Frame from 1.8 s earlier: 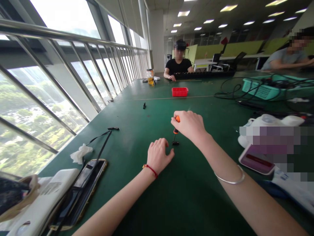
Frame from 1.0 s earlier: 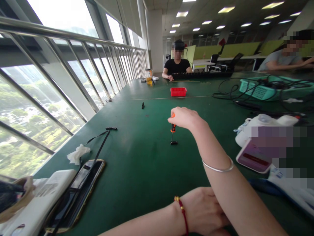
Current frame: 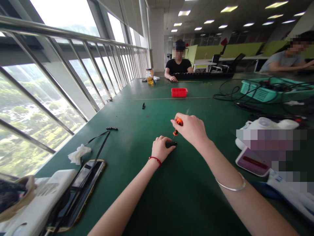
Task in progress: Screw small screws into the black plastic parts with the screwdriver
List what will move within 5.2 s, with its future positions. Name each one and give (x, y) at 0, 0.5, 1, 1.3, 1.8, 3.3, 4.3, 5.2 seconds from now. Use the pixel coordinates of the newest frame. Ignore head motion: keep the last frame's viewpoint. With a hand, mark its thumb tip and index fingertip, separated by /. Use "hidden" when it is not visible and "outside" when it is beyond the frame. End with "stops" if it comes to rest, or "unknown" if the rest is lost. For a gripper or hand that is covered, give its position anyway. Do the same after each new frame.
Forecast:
orange and black screwdriver: (176, 131) (178, 131) (179, 133) (179, 133) (175, 132) (180, 133) (179, 134) (176, 138)
right hand: (174, 121)/(177, 124) (179, 122)/(180, 123) (181, 129)/(182, 123) (180, 124)/(182, 126) (173, 125)/(177, 128) (176, 130)/(181, 123) (176, 132)/(176, 127) (180, 147)/(176, 142)

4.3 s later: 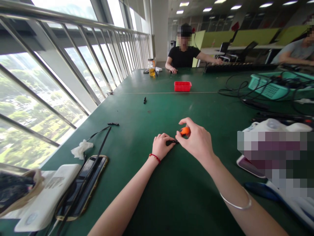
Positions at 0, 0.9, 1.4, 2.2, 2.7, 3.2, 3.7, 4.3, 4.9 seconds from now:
right hand: (178, 132)/(179, 127) (181, 145)/(178, 140) (180, 145)/(178, 144) stops

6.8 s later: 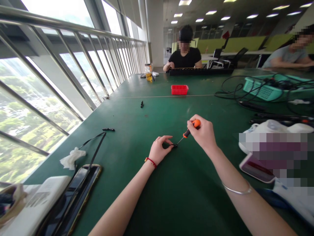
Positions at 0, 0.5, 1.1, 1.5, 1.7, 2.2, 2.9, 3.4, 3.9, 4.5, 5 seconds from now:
orange and black screwdriver: (187, 132) (186, 132) (187, 134) (191, 137) (190, 132) (180, 142) (186, 139) stops
small black plastic part: (174, 146) (174, 145) (174, 146) (174, 146) (174, 146) (177, 148) (177, 148) (175, 148) (160, 143) (126, 147) (126, 147)
left hand: (171, 146)/(173, 139) (171, 146)/(173, 139) (171, 146)/(173, 139) (171, 146)/(173, 139) (171, 145)/(172, 138) (176, 149)/(177, 146) (174, 149)/(175, 149) (173, 152)/(175, 152) (160, 147)/(161, 147) (123, 146)/(122, 147) (125, 148)/(124, 148)
right hand: (187, 123)/(190, 128) (188, 123)/(191, 128) (186, 129)/(186, 127) (195, 131)/(191, 135) (192, 140)/(188, 138) (180, 150)/(179, 148) (184, 148)/(182, 144) (189, 144)/(186, 143) stops

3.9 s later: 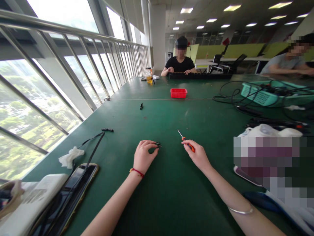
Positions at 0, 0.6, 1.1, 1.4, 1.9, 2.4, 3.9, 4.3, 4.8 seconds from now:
orange and black screwdriver: (185, 141) (185, 141) (184, 142) (184, 142) (189, 134) (183, 132) (180, 134) stops
small black plastic part: (158, 144) (124, 148) (124, 147) (124, 148) (150, 142) (169, 145) stops
left hand: (157, 149)/(158, 149) (121, 146)/(120, 147) (123, 148)/(122, 149) (123, 149)/(121, 145) (150, 144)/(149, 143) (168, 148)/(167, 147) stops
right hand: (185, 145)/(182, 145) (185, 146)/(181, 146) (185, 146)/(181, 146) (185, 146)/(181, 146) (191, 138)/(193, 137) (184, 122)/(186, 127) (182, 127)/(183, 130) (182, 126)/(183, 130) (180, 127)/(180, 130)

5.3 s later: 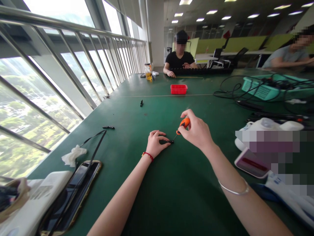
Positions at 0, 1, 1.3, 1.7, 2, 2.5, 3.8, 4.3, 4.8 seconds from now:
right hand: (181, 126)/(181, 120) (178, 121)/(182, 127) (177, 123)/(182, 122) (176, 124)/(181, 123) (178, 126)/(182, 119) (176, 124)/(181, 122) (178, 126)/(182, 119) (176, 124)/(181, 122) (176, 124)/(181, 123)

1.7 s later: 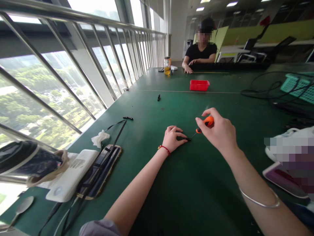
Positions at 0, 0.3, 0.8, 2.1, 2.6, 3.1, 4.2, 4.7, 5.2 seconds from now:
orange and black screwdriver: (201, 128) (200, 129) (200, 129) (201, 130) (201, 129) (201, 128) (216, 186) (216, 181) (207, 139)
small black plastic part: (187, 139) (187, 139) (187, 139) (188, 139) (188, 140) (188, 139) (195, 171) (194, 171) (192, 147)
left hand: (187, 141)/(186, 139) (187, 141)/(187, 138) (187, 141)/(187, 138) (187, 141)/(186, 139) (187, 141)/(187, 139) (187, 141)/(187, 138) (195, 174)/(194, 168) (196, 174)/(194, 168) (193, 149)/(191, 145)
right hand: (198, 119)/(203, 119) (200, 122)/(205, 116) (198, 120)/(203, 118) (200, 122)/(205, 115) (198, 119)/(203, 118) (198, 120)/(203, 119) (214, 175)/(220, 173) (216, 170)/(220, 166) (208, 129)/(211, 126)

